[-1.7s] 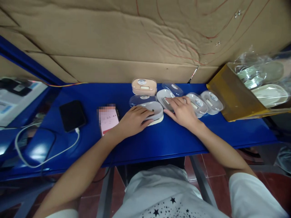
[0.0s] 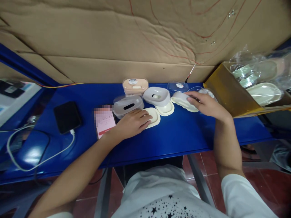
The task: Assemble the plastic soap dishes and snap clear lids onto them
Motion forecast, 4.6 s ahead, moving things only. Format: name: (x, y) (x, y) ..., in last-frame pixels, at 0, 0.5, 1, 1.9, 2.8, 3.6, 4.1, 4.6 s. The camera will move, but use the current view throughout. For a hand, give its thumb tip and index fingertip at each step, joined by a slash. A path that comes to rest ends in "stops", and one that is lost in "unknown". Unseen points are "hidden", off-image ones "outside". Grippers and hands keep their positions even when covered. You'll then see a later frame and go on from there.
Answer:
gray slotted soap dish tray: (184, 100) (176, 98) (172, 103) (171, 88) stops
gray slotted soap dish tray: (208, 96) (208, 96) (208, 96) (208, 96) (198, 100) (191, 97) (190, 91) (205, 86)
peach slotted soap dish tray: (135, 87) (135, 87) (135, 87) (135, 87) (138, 87) (136, 88) (142, 86) hidden
cream soap dish base: (151, 117) (150, 118) (150, 122) (149, 121) (138, 123) stops
cream soap dish base: (184, 106) (179, 109) (173, 112) (170, 126) stops
clear plastic lid with sticker: (208, 94) (208, 94) (208, 94) (207, 89) hidden (204, 99) stops
clear plastic lid with sticker: (135, 84) (135, 84) (135, 84) (135, 84) (136, 84) (119, 85) (113, 89) (113, 89)
left hand: (149, 121)/(151, 120) (149, 121)/(149, 121) (149, 122)/(150, 122) (148, 122)/(149, 121) (139, 90)/(141, 85) (128, 84)/(125, 83) (143, 92)/(144, 90) unknown
right hand: (187, 99)/(182, 95) (176, 108)/(172, 99) (175, 102)/(171, 99) (210, 91)/(207, 85) (194, 95)/(195, 97) (187, 98)/(184, 97) (193, 90)/(190, 91) (214, 80)/(209, 80)

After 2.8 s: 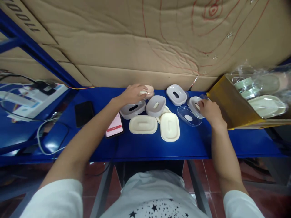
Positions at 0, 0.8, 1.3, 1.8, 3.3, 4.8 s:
gray slotted soap dish tray: (156, 105) (156, 105) (156, 105) (156, 105) (156, 105) (156, 145)
gray slotted soap dish tray: (196, 107) (191, 104) (191, 99) (206, 95) (195, 100) (195, 100)
peach slotted soap dish tray: (145, 92) (143, 93) (149, 91) hidden (159, 99) (159, 99)
cream soap dish base: (170, 127) (170, 127) (170, 127) (170, 127) (171, 140) (156, 145)
clear plastic lid with sticker: (144, 90) (129, 90) (124, 93) stops
left hand: (146, 95)/(148, 90) (137, 89)/(134, 88) (149, 97)/(150, 95) unknown
right hand: (197, 102)/(198, 104) (190, 105)/(187, 104) (195, 98)/(193, 98) (216, 90)/(212, 89) (185, 141)/(180, 132) (164, 160)/(160, 149)

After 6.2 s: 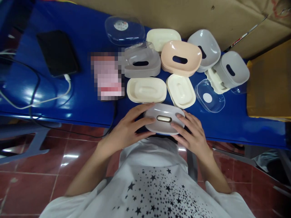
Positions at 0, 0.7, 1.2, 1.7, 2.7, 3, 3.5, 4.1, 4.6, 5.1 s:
gray slotted soap dish tray: (164, 119) (164, 119) (165, 119) (164, 120) (164, 116) (163, 117) (162, 116) (163, 117) (215, 110) (229, 109)
peach slotted soap dish tray: (181, 58) (181, 58) (181, 58) (181, 58) (181, 58) (181, 58) (181, 58) (181, 58) (181, 58) (180, 65)
cream soap dish base: (146, 90) (146, 90) (146, 90) (146, 90) (146, 90) (146, 90) (146, 90) (146, 90) (146, 90) (151, 99)
clear plastic lid with sticker: (210, 96) (210, 96) (191, 109) (167, 124) (165, 116) (163, 117) (163, 115) (164, 116) (216, 109) (231, 107)
left hand: (154, 131)/(156, 122) (153, 131)/(156, 123) (154, 132)/(158, 111) (155, 133)/(159, 110) (151, 129)/(156, 108) (155, 134)/(157, 109) (153, 131)/(154, 108) (153, 132)/(156, 113) (149, 118)/(154, 105) (150, 117)/(155, 111)
right hand: (174, 133)/(171, 124) (209, 112)/(216, 100) unknown

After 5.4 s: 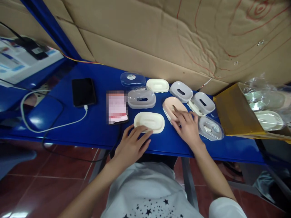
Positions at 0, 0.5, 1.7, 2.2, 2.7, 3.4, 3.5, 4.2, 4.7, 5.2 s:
peach slotted soap dish tray: (175, 108) (177, 120) (175, 129) (174, 130) (173, 131) (171, 131) (171, 133) (167, 133) (175, 128) (177, 107)
cream soap dish base: (149, 122) (148, 120) (146, 119) (145, 118) (145, 118) (145, 118) (145, 118) (145, 118) (143, 117) (159, 137)
cream soap dish base: (169, 117) (173, 128) hidden hidden hidden hidden hidden hidden hidden hidden
clear plastic lid with sticker: hidden hidden hidden (211, 105) (215, 109) (174, 129) (172, 131) (168, 133) (175, 127) (178, 105)
left hand: (148, 138)/(152, 132) (147, 137)/(151, 128) (153, 141)/(159, 134) (157, 142)/(166, 137) (158, 142)/(164, 135) (159, 141)/(161, 133) (159, 140)/(162, 132) (159, 140)/(162, 130) (152, 134)/(152, 122) (152, 150)/(161, 147)
right hand: (173, 120)/(173, 112) (178, 134)/(176, 126) unknown

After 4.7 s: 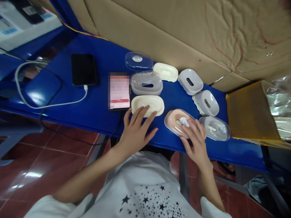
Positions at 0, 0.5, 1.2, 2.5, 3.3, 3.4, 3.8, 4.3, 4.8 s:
gray slotted soap dish tray: (147, 85) (147, 85) (147, 85) (158, 101) (154, 101) stops
gray slotted soap dish tray: (208, 103) (211, 102) (165, 125) (168, 126) (169, 131) (169, 131) (170, 130) (170, 130) (172, 129)
peach slotted soap dish tray: (180, 123) (191, 101) stops
cream soap dish base: (148, 106) (163, 130) (165, 137) hidden hidden hidden hidden hidden hidden
clear plastic lid with sticker: (145, 78) (145, 78) (145, 78) (171, 105) (171, 136) (172, 135) (171, 130) (172, 129) (173, 128)
clear plastic lid with sticker: (181, 122) (192, 99) stops
left hand: (155, 126)/(157, 113) (153, 142)/(162, 140) (155, 137)/(161, 115) (153, 93)/(165, 86) (164, 136)/(172, 131) (166, 146)/(171, 135) (169, 145)/(174, 131) (170, 143)/(177, 130) (169, 140)/(177, 124)
right hand: (182, 137)/(183, 126) (196, 108)/(201, 96) (166, 140)/(160, 128) (170, 137)/(183, 122) (173, 140)/(177, 125) (181, 134)/(183, 122) (183, 132)/(181, 122) (186, 131)/(180, 121) (186, 133)/(185, 121)

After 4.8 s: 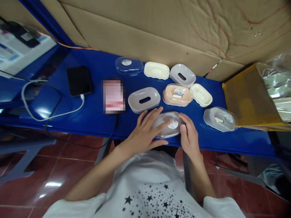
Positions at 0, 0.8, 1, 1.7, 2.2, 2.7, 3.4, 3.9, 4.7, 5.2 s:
gray slotted soap dish tray: (145, 100) (155, 132) (159, 127) (172, 121) (171, 126) (164, 132) (164, 133) (165, 134) (164, 129) (172, 127)
gray slotted soap dish tray: (167, 125) (152, 98) stops
cream soap dish base: (201, 95) (201, 95) (202, 93) (178, 132) hidden hidden hidden hidden hidden hidden
clear plastic lid with sticker: (168, 124) (153, 96) stops
clear plastic lid with sticker: (129, 65) (129, 65) (129, 65) (129, 65) (129, 65) (129, 65) (129, 65) (126, 69) (165, 127) (173, 125)
left hand: (165, 136)/(169, 119) (143, 144)/(154, 142) (150, 137)/(158, 136) (165, 131)/(171, 130) (164, 136)/(168, 133) (159, 142)/(161, 138) (161, 144)/(161, 138) (157, 144)/(161, 138) (159, 140)/(156, 115) (158, 138)/(160, 118)
right hand: (181, 127)/(178, 116) (179, 123)/(181, 112) (193, 105)/(195, 95) (190, 137)/(201, 123) (188, 133)/(186, 120) (187, 81)/(183, 75) (148, 76)/(148, 68) (130, 80)/(126, 61) (171, 143)/(169, 124) (176, 137)/(177, 122)

